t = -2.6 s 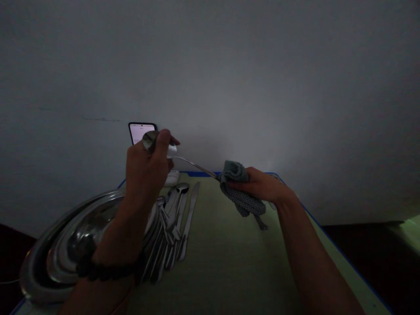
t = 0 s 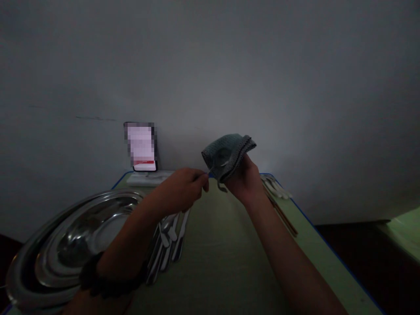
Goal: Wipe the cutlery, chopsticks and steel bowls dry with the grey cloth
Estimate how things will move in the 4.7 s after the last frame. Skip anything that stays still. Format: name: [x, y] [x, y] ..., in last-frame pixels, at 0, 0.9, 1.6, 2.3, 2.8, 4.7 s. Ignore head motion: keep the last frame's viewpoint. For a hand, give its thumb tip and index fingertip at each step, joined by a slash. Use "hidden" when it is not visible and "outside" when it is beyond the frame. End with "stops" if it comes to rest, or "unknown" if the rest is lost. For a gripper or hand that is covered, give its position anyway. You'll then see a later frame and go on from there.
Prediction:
grey cloth: [227, 155] [224, 163] [196, 180] [196, 180] [196, 180] [195, 196]
large steel spoon: [210, 171] [215, 178] [211, 160] [270, 155] [265, 177] hidden
left hand: [209, 179]/[208, 194] [215, 180]/[213, 194] [215, 175]/[212, 184] [224, 193]/[220, 187] [223, 203]/[218, 197] [194, 219]/[195, 220]
right hand: [235, 148]/[225, 151] [229, 155]/[220, 162] [207, 186]/[200, 181] [276, 162]/[274, 164] [268, 179]/[271, 182] [206, 213]/[199, 187]

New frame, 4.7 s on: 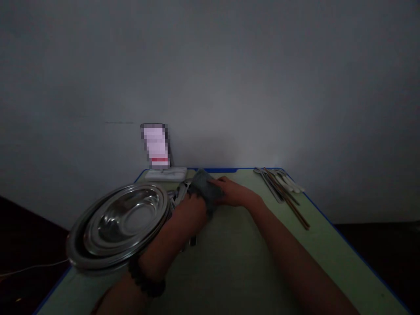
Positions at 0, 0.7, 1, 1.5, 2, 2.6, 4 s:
grey cloth: [205, 188] [225, 182] [227, 179] [239, 171] [236, 173] [222, 175] [240, 183]
small steel spoon: hidden [200, 196] [201, 193] [210, 181] [206, 187] [213, 195] [226, 190]
left hand: [205, 208]/[206, 210] [202, 215]/[207, 209] [199, 210]/[203, 198] [202, 201]/[204, 178] [207, 195]/[207, 182] [216, 198]/[215, 189] [223, 201]/[226, 211]
right hand: [215, 204]/[209, 181] [234, 185]/[234, 174] [220, 195]/[222, 183] [250, 175]/[245, 174] [249, 174]/[245, 170] [239, 176]/[232, 181] [231, 178]/[226, 176]

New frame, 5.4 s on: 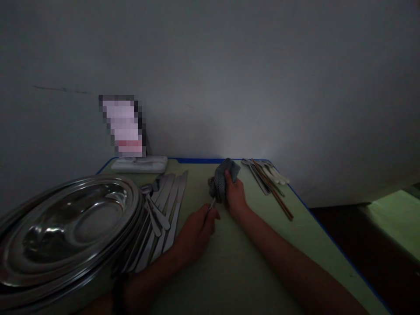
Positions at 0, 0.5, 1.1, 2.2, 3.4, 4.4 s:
grey cloth: [222, 179] [228, 174] [219, 181] [229, 168] [222, 172] [205, 144]
small steel spoon: [213, 202] [217, 201] [212, 204] [219, 195] [217, 201] [209, 141]
left hand: [215, 209]/[218, 220] [217, 210]/[218, 222] [216, 206]/[218, 218] [217, 206]/[216, 221] [220, 211]/[217, 226] [200, 164]/[196, 181]
right hand: [227, 169]/[220, 175] [226, 167]/[224, 165] [220, 170]/[215, 172] [229, 161]/[226, 165] [224, 164]/[224, 162] [214, 129]/[203, 136]

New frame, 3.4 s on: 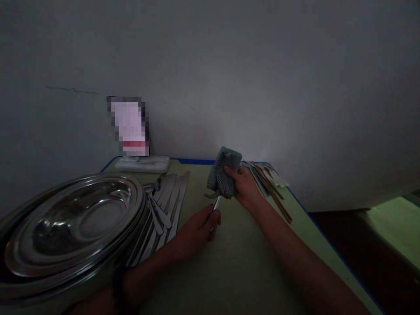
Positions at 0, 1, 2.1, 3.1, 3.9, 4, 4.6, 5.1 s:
grey cloth: [224, 172] [209, 142] [214, 176] [212, 176] [244, 167] [234, 174] [245, 175] [236, 176]
small steel spoon: [218, 200] [212, 142] hidden hidden [205, 165] [205, 172] [208, 171] [205, 173]
left hand: [221, 211]/[218, 225] [203, 164]/[198, 181] [193, 138]/[193, 155] [181, 125]/[189, 151] [184, 179]/[194, 156] [193, 186]/[204, 167] [188, 178]/[197, 167] [188, 180]/[197, 170]
right hand: [225, 165]/[226, 163] [217, 130]/[206, 137] [207, 171]/[211, 184] [207, 172]/[206, 180] [236, 168]/[235, 173] [228, 175]/[231, 180] [229, 176]/[236, 185] [226, 177]/[229, 185]

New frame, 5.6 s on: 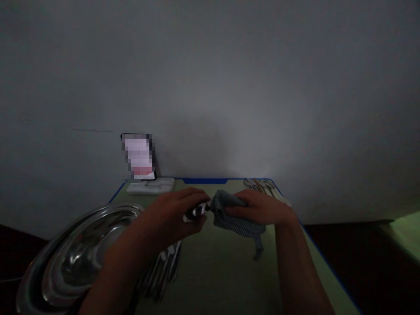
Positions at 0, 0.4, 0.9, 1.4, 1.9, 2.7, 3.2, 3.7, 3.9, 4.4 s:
grey cloth: [235, 215] [246, 211] [218, 212] [218, 212] [218, 212] [206, 207] [211, 208] [212, 209] stops
small steel spoon: [208, 207] [207, 207] [192, 186] [249, 180] [262, 188] hidden hidden hidden hidden hidden
small steel spoon: hidden hidden hidden hidden hidden hidden hidden [177, 215] [180, 219] [196, 208]
small steel spoon: hidden hidden hidden hidden hidden hidden hidden [179, 226] [183, 228] [190, 220]
left hand: [199, 215]/[210, 202] [191, 214]/[197, 201] [182, 198]/[179, 186] [213, 208]/[213, 183] [210, 223]/[212, 206] [180, 227]/[182, 221] [195, 233]/[192, 213] [186, 225]/[189, 218] [185, 223]/[191, 219] [187, 212]/[194, 210]
right hand: [226, 213]/[232, 221] [236, 209]/[239, 216] [222, 203]/[223, 182] [254, 188]/[249, 186] [266, 191]/[263, 192] [206, 226]/[204, 213] [211, 218]/[210, 212] [212, 216]/[211, 211] [215, 215]/[216, 204] [215, 213]/[216, 205]

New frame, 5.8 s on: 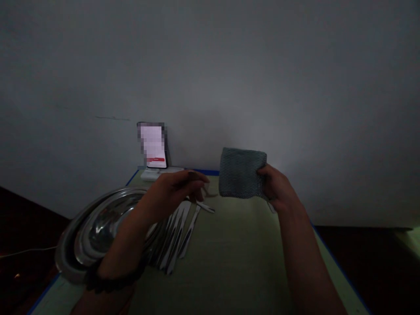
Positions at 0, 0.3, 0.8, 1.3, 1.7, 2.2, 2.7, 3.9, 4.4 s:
grey cloth: [241, 172] [244, 171] [249, 166] [229, 172] [232, 177] [225, 182] [228, 178] [218, 185] [232, 183]
small steel spoon: [203, 187] [209, 179] [209, 170] [209, 184] [201, 183] [202, 184] [213, 182] [217, 187] [217, 200]
left hand: [202, 184]/[208, 184] [202, 188]/[212, 179] [207, 187]/[208, 191] [197, 189]/[206, 192] [189, 186]/[196, 180] [198, 187]/[205, 183] [210, 186]/[207, 198] [211, 193]/[212, 203] [212, 200]/[204, 219]
right hand: [257, 171]/[246, 164] [258, 167]/[252, 159] [260, 164]/[258, 156] [238, 173]/[236, 160] [238, 171]/[232, 165] [221, 180]/[224, 160] [237, 164]/[231, 166] [227, 176]/[216, 181] [239, 167]/[230, 172]

